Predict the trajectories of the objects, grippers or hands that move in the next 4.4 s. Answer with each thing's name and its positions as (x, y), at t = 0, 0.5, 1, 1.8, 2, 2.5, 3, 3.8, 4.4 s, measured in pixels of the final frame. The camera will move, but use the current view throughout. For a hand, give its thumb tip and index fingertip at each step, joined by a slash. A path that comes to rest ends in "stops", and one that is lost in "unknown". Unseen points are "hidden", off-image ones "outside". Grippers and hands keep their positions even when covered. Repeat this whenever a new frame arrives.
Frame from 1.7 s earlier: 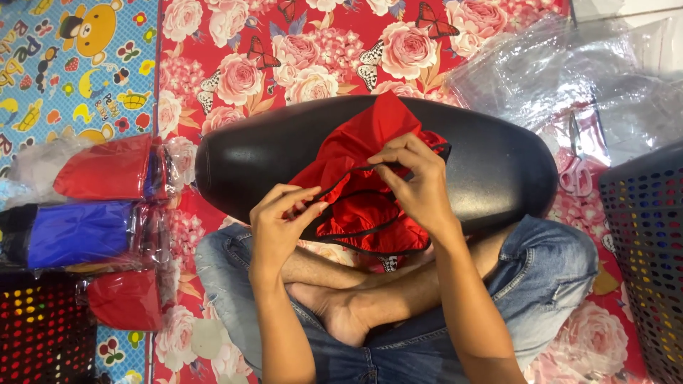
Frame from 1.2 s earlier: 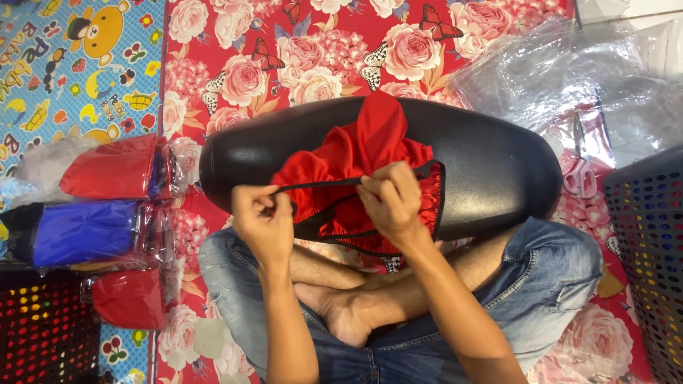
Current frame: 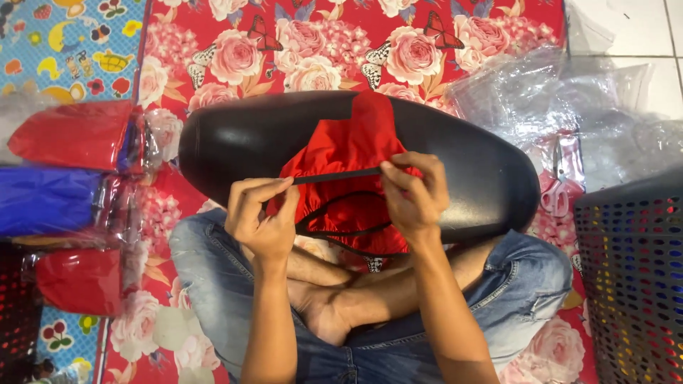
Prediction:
red seat cover with black elastic trim: (347, 179) (362, 186) (361, 195) (352, 195) (356, 192) (347, 190) (329, 186) (355, 184) (345, 203)
left hand: (285, 173)/(290, 181) (284, 174)/(286, 181) (302, 182)/(308, 197) (284, 178)/(296, 169) (330, 198)/(314, 165) (302, 171)/(304, 173) (278, 170)/(278, 178) (298, 176)/(295, 178) (274, 188)/(279, 200)
right hand: (386, 164)/(384, 169) (441, 149)/(436, 157) (387, 168)/(385, 187) (391, 163)/(384, 162) (388, 165)/(379, 171) (338, 187)/(350, 184) (367, 165)/(360, 175) (402, 159)/(404, 163) (367, 183)/(365, 195)

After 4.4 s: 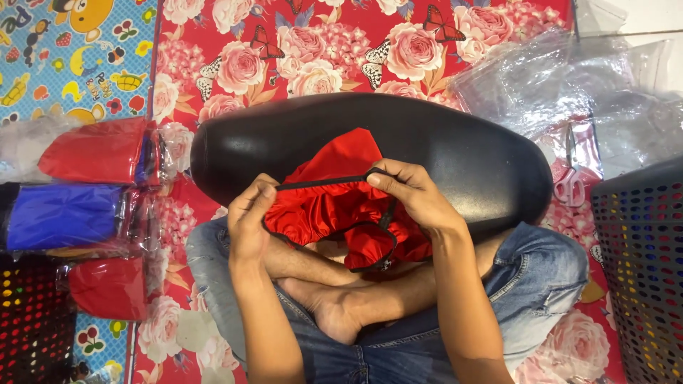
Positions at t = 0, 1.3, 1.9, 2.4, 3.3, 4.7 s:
red seat cover with black elastic trim: (344, 201) (345, 203) (354, 206) (335, 200) (350, 194) (342, 155)
left hand: (274, 190)/(280, 202) (336, 188)/(325, 169) (340, 185)/(345, 173) (270, 187)/(266, 184) (277, 179)/(276, 181) (297, 148)/(291, 148)
right hand: (363, 180)/(362, 192) (367, 166)/(362, 165) (377, 165)/(366, 170) (379, 153)/(375, 166) (428, 147)/(422, 151) (383, 111)/(383, 127)

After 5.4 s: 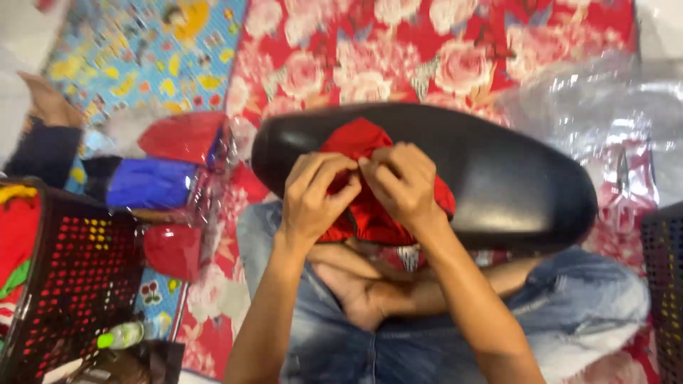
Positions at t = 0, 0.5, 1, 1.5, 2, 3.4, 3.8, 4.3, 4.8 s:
red seat cover with black elastic trim: (368, 183) (382, 204) (386, 209) (385, 189) (386, 172) (395, 179) (394, 170) (379, 176) (368, 164)
left hand: (351, 162)/(356, 162) (314, 170)/(316, 184) (282, 179)/(285, 191) (329, 169)/(329, 171) (341, 162)/(346, 155) (329, 157)/(338, 165) (349, 146)/(351, 144) (341, 166)/(347, 177) (340, 148)/(346, 140)
right hand: (366, 150)/(375, 172) (441, 152)/(435, 160) (496, 151)/(491, 155) (418, 150)/(424, 158) (420, 157)/(414, 151) (468, 140)/(462, 153) (425, 124)/(426, 130) (420, 159)/(428, 176) (398, 142)/(398, 130)

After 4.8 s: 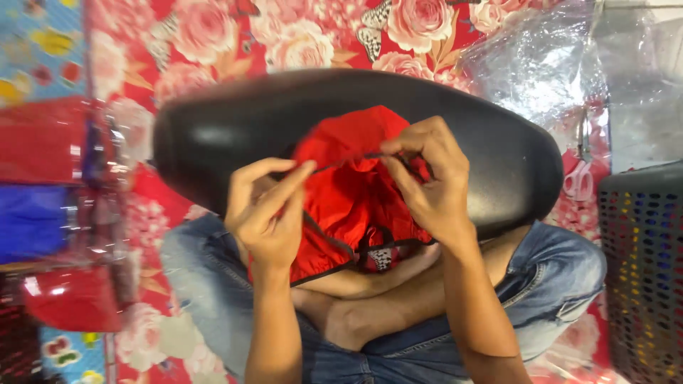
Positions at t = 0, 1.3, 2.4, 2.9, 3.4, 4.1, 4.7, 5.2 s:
red seat cover with black elastic trim: (347, 194) (374, 247) (344, 266) (366, 265) (354, 257) (350, 235) (346, 238) (361, 245)
left hand: (302, 173)/(313, 166) (260, 221)/(274, 242) (265, 238)/(291, 244) (346, 248)/(350, 264) (266, 241)/(280, 253) (290, 223)/(295, 225) (272, 224)/(293, 227) (334, 216)/(346, 224)
right hand: (383, 157)/(383, 143) (465, 170)/(461, 183) (395, 200)/(397, 207) (387, 226)/(385, 244) (425, 205)/(420, 213) (396, 197)/(398, 214) (388, 196)/(391, 193) (362, 231)/(367, 224)

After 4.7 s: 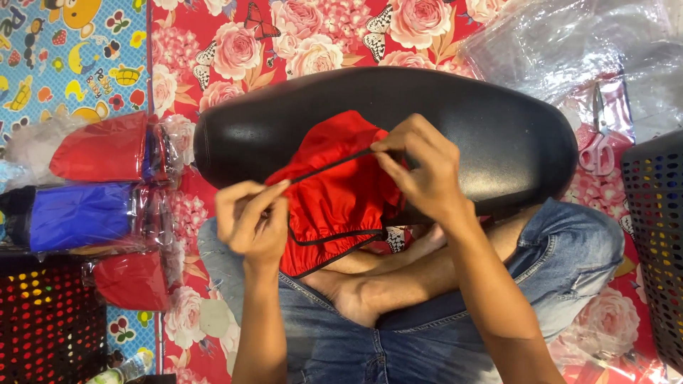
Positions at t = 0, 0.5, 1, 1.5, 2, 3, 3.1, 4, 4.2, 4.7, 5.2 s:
red seat cover with black elastic trim: (336, 192) (342, 189) (331, 188) (346, 196) (348, 206) (350, 205) (346, 205) (351, 193) (355, 196) (361, 202) (355, 206)
left hand: (276, 185)/(290, 182) (318, 165)/(326, 168) (264, 178)/(269, 186) (283, 192)/(283, 194) (284, 194)/(289, 193) (312, 165)/(312, 169) (294, 163)/(292, 164) (256, 179)/(255, 185) (282, 174)/(277, 174) (300, 174)/(296, 167) (283, 187)/(293, 202)
right hand: (370, 153)/(372, 149) (342, 177)/(347, 172) (382, 154)/(380, 160) (395, 140)/(396, 137) (380, 160)/(381, 180) (346, 167)/(348, 171) (348, 163)/(351, 167) (414, 119)/(418, 132) (390, 136)/(391, 136) (370, 172)/(364, 154) (385, 132)/(377, 169)

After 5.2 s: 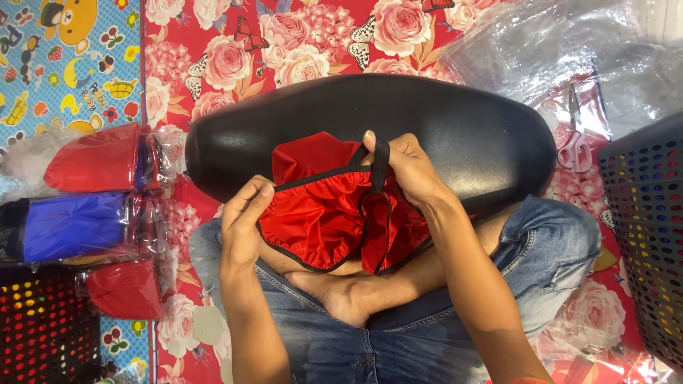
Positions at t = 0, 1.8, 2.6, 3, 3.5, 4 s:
red seat cover with black elastic trim: (339, 205) (333, 197) (332, 199) (332, 203) (336, 199) (352, 188)
left hand: (269, 188)/(279, 203) (462, 335)/(437, 331) (345, 179)/(342, 174) (291, 174)/(296, 175) (267, 184)/(275, 185) (277, 179)/(286, 185)
right hand: (365, 133)/(360, 168) (362, 141)/(364, 147) (350, 169)/(361, 170) (360, 144)/(360, 158) (402, 119)/(403, 138) (434, 95)/(436, 115)

